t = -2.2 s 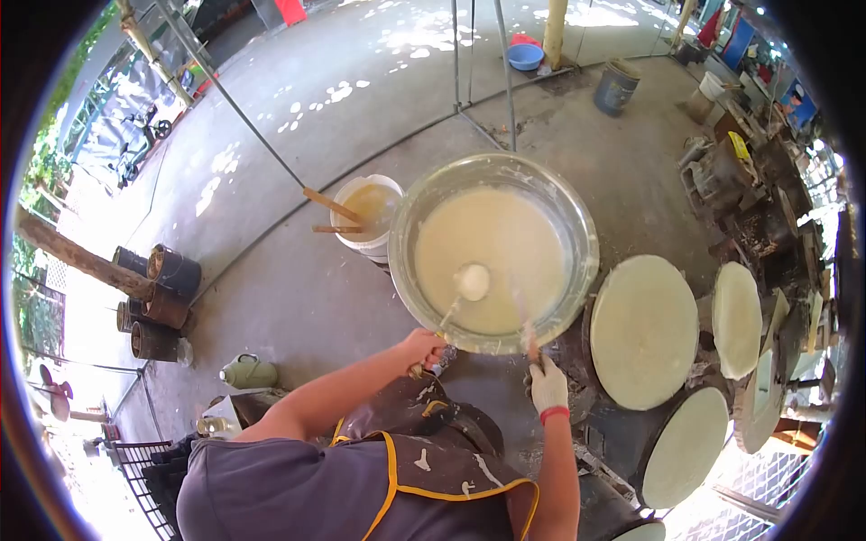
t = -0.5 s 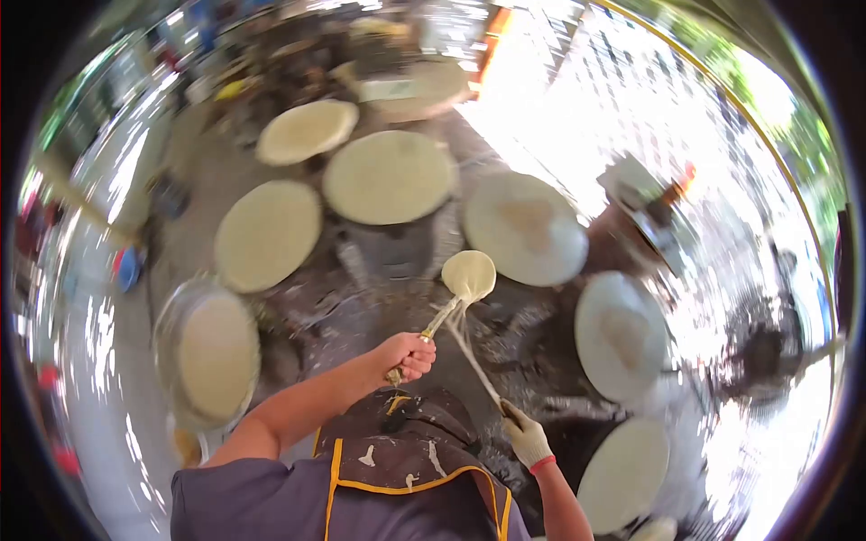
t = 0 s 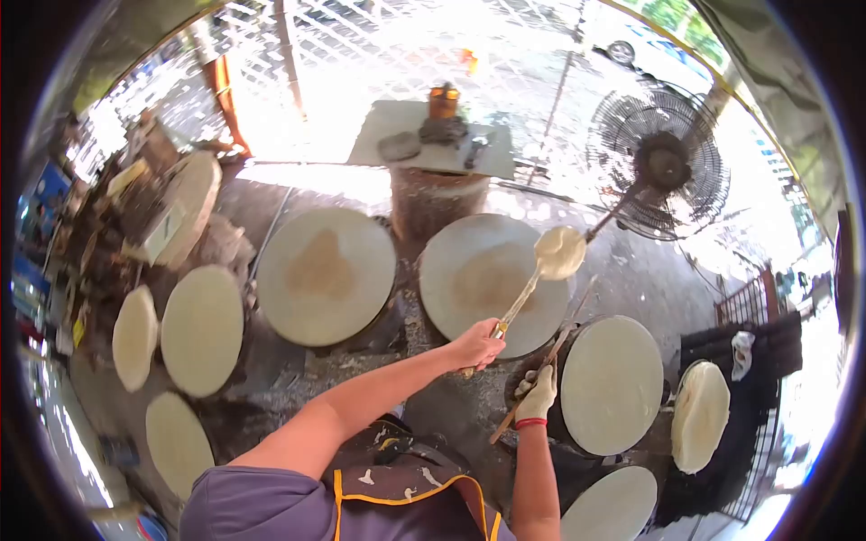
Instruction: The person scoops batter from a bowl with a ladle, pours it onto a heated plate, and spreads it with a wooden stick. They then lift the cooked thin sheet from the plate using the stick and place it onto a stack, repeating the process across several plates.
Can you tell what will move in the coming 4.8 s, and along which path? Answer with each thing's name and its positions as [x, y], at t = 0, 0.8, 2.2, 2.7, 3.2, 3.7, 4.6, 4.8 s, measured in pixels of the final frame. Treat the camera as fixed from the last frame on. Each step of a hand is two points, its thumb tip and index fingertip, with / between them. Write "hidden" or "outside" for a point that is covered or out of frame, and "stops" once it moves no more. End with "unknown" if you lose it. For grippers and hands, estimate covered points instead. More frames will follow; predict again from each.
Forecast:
metal ladle with brass handle: [524, 296] [481, 236] [420, 239] [390, 263] [425, 328] [431, 349] [313, 293] [288, 309]
flat wooden spreading stick: [548, 358] [520, 306] [499, 272] [538, 266] [517, 269] [505, 316] [427, 353] [437, 356]
left hand: [506, 345]/[500, 340] [456, 256]/[456, 247] [390, 290]/[391, 278] [394, 318]/[392, 312] [403, 391]/[398, 378] [410, 413]/[404, 399] [297, 366]/[301, 357] [280, 374]/[285, 365]
right hand: [547, 368]/[549, 358] [518, 316]/[521, 312] [512, 293]/[509, 291] [535, 274]/[530, 278] [531, 280]/[526, 282] [530, 325]/[521, 327] [415, 360]/[418, 358] [430, 358]/[430, 359]

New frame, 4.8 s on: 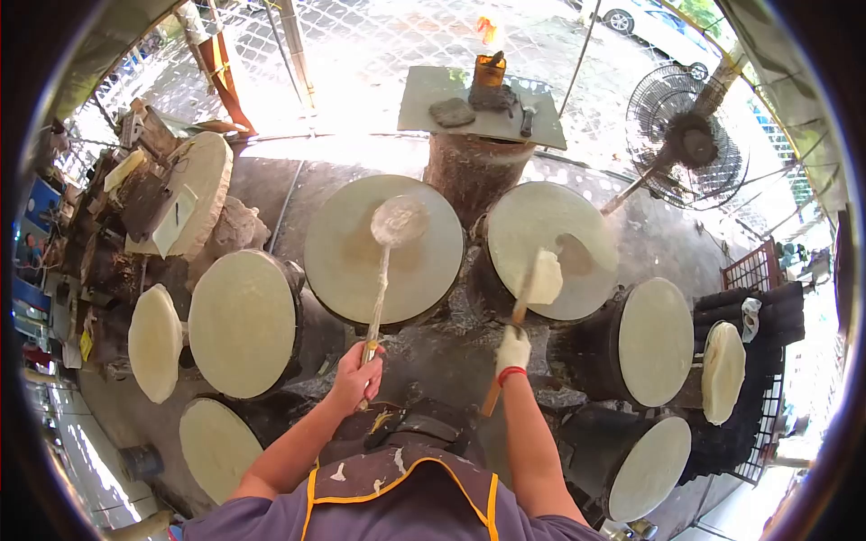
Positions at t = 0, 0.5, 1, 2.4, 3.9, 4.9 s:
metal ladle with brass handle: [382, 288] [428, 320] [548, 350] [541, 348] [544, 312] [364, 214]
flat wooden spreading stick: [516, 322] [538, 337] [583, 337] [593, 289] [595, 342] [428, 254]
left hand: [382, 362]/[383, 351] [431, 393]/[429, 376] [548, 406]/[544, 400] [540, 385]/[535, 380] [550, 354]/[547, 350] [347, 251]/[348, 239]
right hand: [511, 324]/[507, 326] [533, 337]/[528, 336] [586, 354]/[584, 353] [598, 304]/[595, 296] [596, 324]/[594, 317] [430, 261]/[429, 259]

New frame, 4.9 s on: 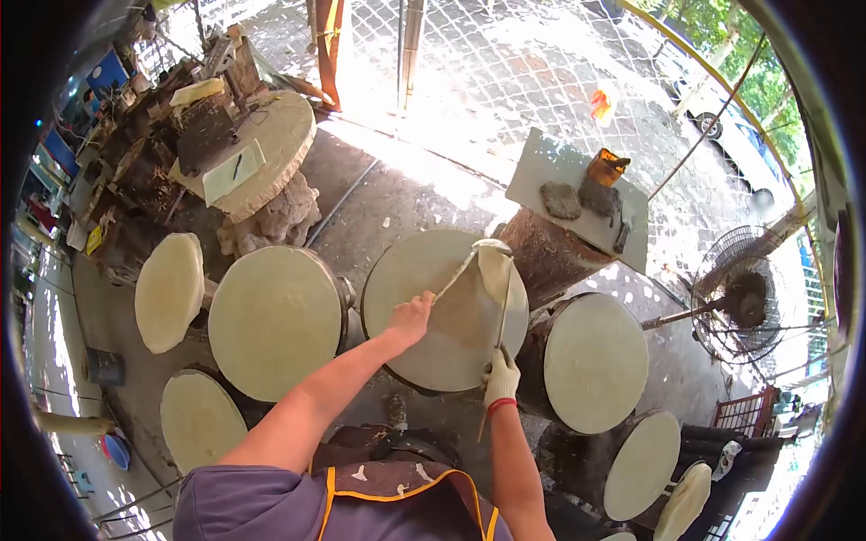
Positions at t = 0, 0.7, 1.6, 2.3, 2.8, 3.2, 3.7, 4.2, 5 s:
metal ladle with brass handle: [451, 281] [396, 277] [355, 302] [298, 368] [302, 418] [324, 436] [292, 440] [255, 463] [315, 485]
flat wooden spreading stick: [498, 345] [481, 332] [447, 304] [456, 319] [473, 348] [493, 337] [440, 409] [378, 402] [473, 423]
left hand: [420, 311]/[425, 299] [360, 314]/[376, 289] [331, 361]/[330, 335] [337, 420]/[330, 406] [343, 455]/[335, 444] [361, 472]/[355, 460] [309, 485]/[310, 467] [266, 504]/[270, 493] [333, 522]/[331, 515]
right hand: [498, 355]/[496, 348] [480, 338]/[481, 335] [461, 323]/[459, 316] [476, 327]/[472, 328] [508, 344]/[513, 351] [512, 340]/[510, 345] [445, 425]/[438, 422] [370, 409]/[378, 401] [468, 433]/[464, 430]

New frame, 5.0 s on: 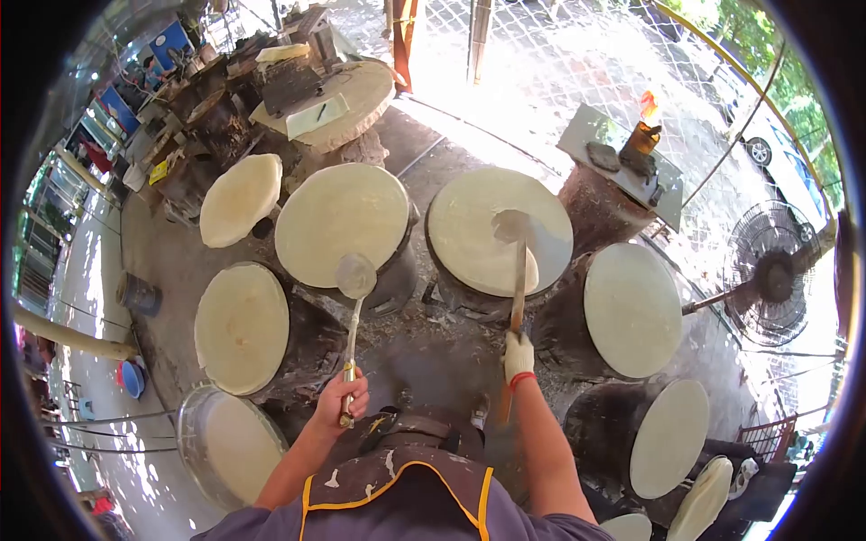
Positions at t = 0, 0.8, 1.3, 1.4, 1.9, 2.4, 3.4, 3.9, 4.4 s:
metal ladle with brass handle: [353, 331] [456, 318] [428, 306] [428, 304] [449, 308] [457, 296] [392, 329] [212, 409] [179, 433]
flat wooden spreading stick: [516, 325] [571, 260] [545, 292] [546, 298] [550, 249] [534, 257] [552, 329] [286, 287] [249, 269]
left hand: [357, 382]/[357, 374] [461, 372]/[459, 363] [429, 351]/[431, 340] [427, 348]/[431, 339] [449, 346]/[450, 345] [466, 332]/[461, 334] [406, 368]/[407, 366] [228, 424]/[229, 424] [192, 444]/[192, 443]
right hand: [510, 333]/[506, 333] [572, 272]/[574, 269] [545, 295]/[546, 288] [545, 301]/[547, 296] [558, 260]/[556, 254] [551, 276]/[544, 272] [558, 293]/[549, 306] [283, 304]/[288, 296] [250, 281]/[260, 273]

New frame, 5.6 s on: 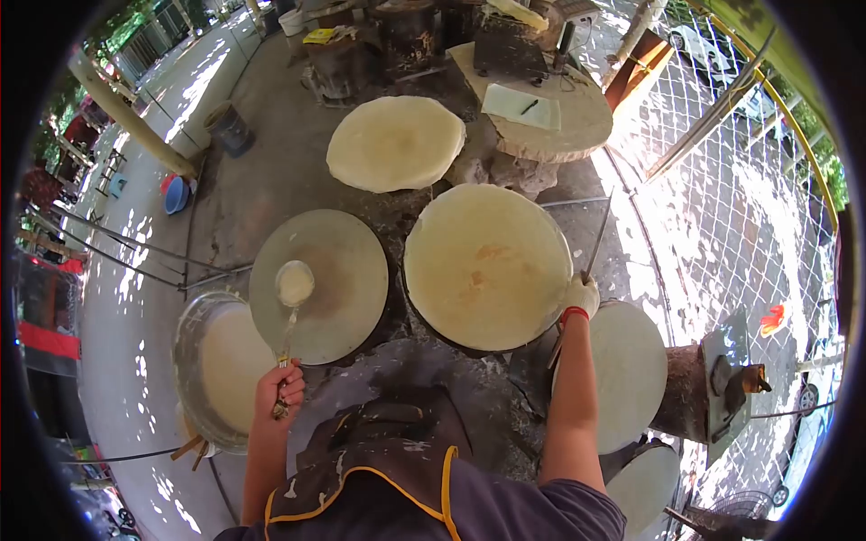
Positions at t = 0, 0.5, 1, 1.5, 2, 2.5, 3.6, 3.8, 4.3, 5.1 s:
metal ladle with brass handle: [288, 331] [270, 334] [244, 345] [217, 351] [206, 350] [206, 348] [226, 400] [182, 393] [111, 391] [178, 437]
flat wooden spreading stick: [585, 277] [584, 281] [559, 304] [445, 104] [281, 63] [370, 178] [230, 385] [207, 387] [135, 365] [232, 401]
thin round cooked sheet: [487, 266] [489, 267] [486, 265] [403, 190] [368, 97] [394, 142] stops
left hand: [287, 365]/[294, 361] [271, 365]/[277, 362] [247, 371]/[254, 369] [225, 375]/[231, 372] [218, 367]/[221, 366] [216, 365]/[219, 364] [237, 411]/[241, 412] [193, 404]/[194, 409] [128, 409]/[129, 416] [186, 444]/[186, 452]
right hand: [579, 274]/[579, 276] [574, 277]/[573, 277] [545, 296]/[547, 303] [415, 145]/[427, 152] [307, 63]/[314, 56] [381, 179]/[384, 172] [230, 384]/[236, 387] [204, 385]/[208, 390] [137, 368]/[141, 370] [229, 404]/[230, 398]

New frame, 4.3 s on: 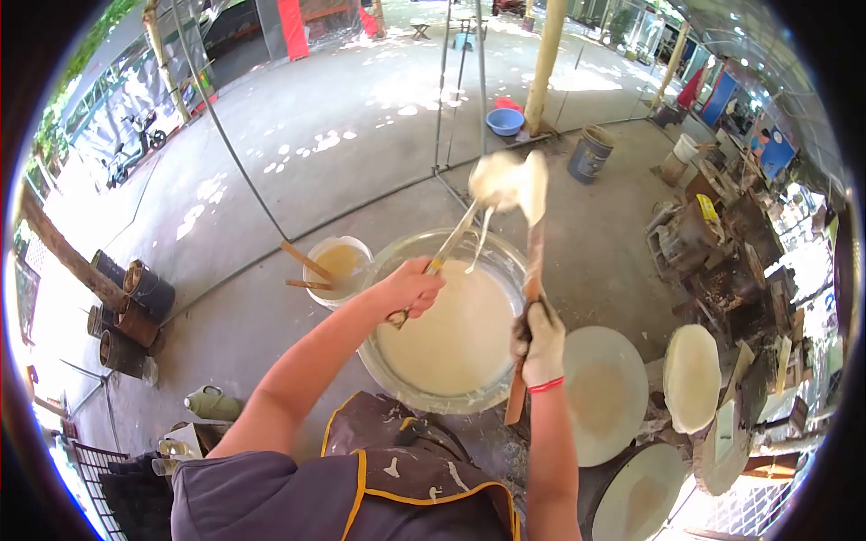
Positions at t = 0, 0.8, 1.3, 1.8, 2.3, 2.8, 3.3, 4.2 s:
metal ladle with brass handle: [456, 234] [455, 382] [422, 354] [508, 404] [652, 540] [651, 529] [674, 489] [676, 452]
flat wooden spreading stick: [530, 291] [516, 415] [476, 380] [557, 430] outside outside outside [645, 521]
left hand: [447, 280]/[434, 283] [448, 393]/[438, 399] [415, 377]/[402, 386] [481, 442]/[475, 441] outside [628, 534]/[629, 530] [655, 480]/[662, 477] [654, 433]/[669, 437]
right hand: [537, 303]/[525, 301] [518, 418]/[512, 406] [480, 393]/[475, 381] [555, 454]/[553, 438] outside outside outside [638, 530]/[636, 526]

